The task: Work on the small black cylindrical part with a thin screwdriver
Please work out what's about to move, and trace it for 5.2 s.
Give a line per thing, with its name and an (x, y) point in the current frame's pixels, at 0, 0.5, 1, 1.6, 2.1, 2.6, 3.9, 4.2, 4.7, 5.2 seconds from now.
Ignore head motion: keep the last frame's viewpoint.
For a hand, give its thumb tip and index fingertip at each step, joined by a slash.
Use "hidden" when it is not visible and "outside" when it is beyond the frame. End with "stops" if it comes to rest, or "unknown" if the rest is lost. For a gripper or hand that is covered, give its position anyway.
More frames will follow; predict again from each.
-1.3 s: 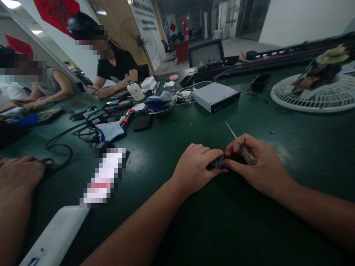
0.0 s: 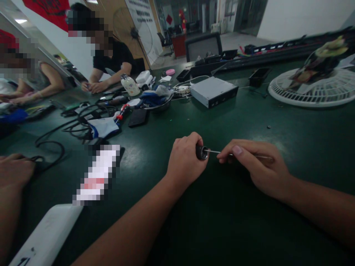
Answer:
small black cylindrical part: (200, 152) (201, 153) (202, 153) (201, 153) (202, 153) (202, 155) (205, 157) (205, 158) (203, 149) (201, 146)
thin screwdriver with amber handle: (240, 155) (241, 162) (240, 157) (239, 162) (237, 153) (235, 156) (232, 171) (229, 165) (230, 163) (237, 152)
small round metal-rimmed insert: (204, 153) (205, 154) (205, 154) (202, 153) (203, 153) (202, 155) hidden hidden hidden (216, 158)
left hand: (206, 150)/(202, 147) (206, 151)/(202, 148) (206, 151)/(203, 149) (206, 152)/(205, 152) (205, 152)/(206, 152) (205, 153)/(207, 153) (209, 158)/(212, 155) (210, 160)/(213, 153) (198, 155)/(208, 141) (196, 151)/(199, 145)
right hand: (230, 148)/(219, 161) (229, 152)/(222, 169) (229, 149)/(221, 163) (226, 157)/(218, 169) (228, 144)/(221, 160) (224, 148)/(218, 165) (218, 172)/(216, 182) (218, 165)/(213, 169) (218, 162)/(217, 173) (228, 145)/(224, 158)

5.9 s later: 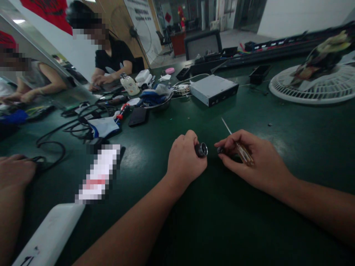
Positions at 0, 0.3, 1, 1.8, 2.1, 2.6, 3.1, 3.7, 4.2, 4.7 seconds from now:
small black cylindrical part: (200, 150) (205, 152) (210, 152) (200, 147) (203, 150) stops
thin screwdriver with amber handle: (238, 144) (244, 141) (240, 149) (243, 151) (242, 158) stops
small round metal-rimmed insert: (220, 150) (219, 150) (217, 150) (203, 148) (206, 151) stops
left hand: (197, 151)/(197, 148) (205, 153)/(202, 148) (211, 155)/(211, 148) (201, 148)/(202, 143) (207, 149)/(204, 146) (208, 149)/(204, 146) (207, 149)/(203, 146) stops
right hand: (222, 157)/(225, 149) (221, 156)/(232, 147) (221, 158)/(230, 157) (236, 143)/(223, 157) (231, 152)/(223, 168) (230, 152)/(226, 168) (230, 150)/(226, 165) (229, 155)/(221, 165) (230, 154)/(228, 172) (229, 155)/(226, 170)

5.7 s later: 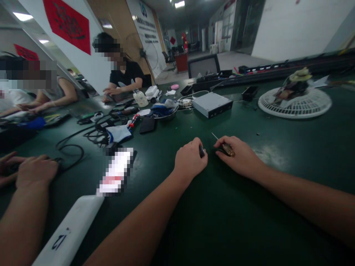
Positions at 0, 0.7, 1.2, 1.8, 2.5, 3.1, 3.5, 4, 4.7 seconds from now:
small black cylindrical part: (201, 151) (196, 149) (194, 150) (191, 147) (192, 146) (205, 150) (207, 154) (200, 150) (202, 150)
thin screwdriver with amber handle: (223, 145) (229, 139) (229, 138) (228, 134) (226, 135) (223, 143) (222, 144) (225, 142) (224, 148)
left hand: (205, 151)/(202, 149) (198, 148)/(194, 152) (195, 150)/(191, 152) (191, 147)/(190, 148) (197, 146)/(189, 148) (208, 158)/(210, 149) (211, 161)/(215, 151) (203, 154)/(204, 145) (205, 157)/(206, 147)
right hand: (218, 152)/(216, 148) (225, 145)/(223, 142) (225, 143)/(223, 140) (220, 141)/(223, 136) (219, 141)/(223, 138) (212, 154)/(216, 146) (212, 153)/(217, 148) (225, 131)/(220, 144) (219, 139)/(218, 148)

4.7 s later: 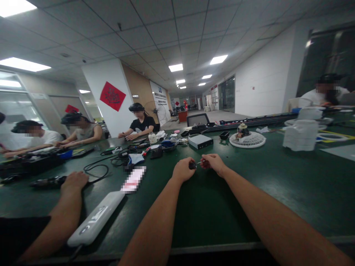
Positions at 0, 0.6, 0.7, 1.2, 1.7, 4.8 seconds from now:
small round metal-rimmed insert: hidden (205, 172) (205, 172) (202, 170) (199, 169) hidden
right hand: (201, 156)/(201, 161) (201, 156)/(201, 163) (202, 154)/(202, 161) (203, 168)/(203, 166) (199, 171)/(200, 165) unknown

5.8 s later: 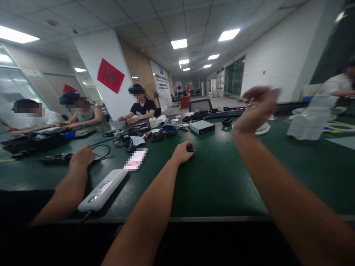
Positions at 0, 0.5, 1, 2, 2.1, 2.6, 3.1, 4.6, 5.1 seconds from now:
thin screwdriver with amber handle: (248, 100) (208, 145) (205, 149) (205, 149) (205, 147) (205, 147) (206, 146) hidden hidden
right hand: (245, 103)/(223, 110) (206, 145)/(208, 143) (204, 150)/(201, 149) stops

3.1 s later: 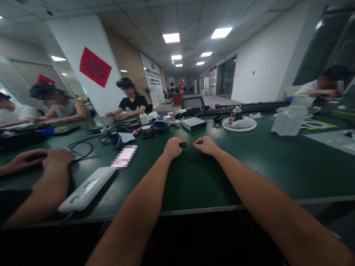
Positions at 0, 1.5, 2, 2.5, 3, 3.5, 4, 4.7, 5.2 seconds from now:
thin screwdriver with amber handle: (197, 143) hidden hidden (204, 119) (200, 137) (197, 143) (198, 140) stops
left hand: (180, 147)/(188, 142) (183, 148)/(185, 141) (184, 148)/(185, 140) (183, 148)/(185, 141) (185, 149)/(187, 143) (189, 151)/(190, 145) (190, 151)/(191, 144) (192, 152)/(195, 145) (191, 149)/(192, 143)

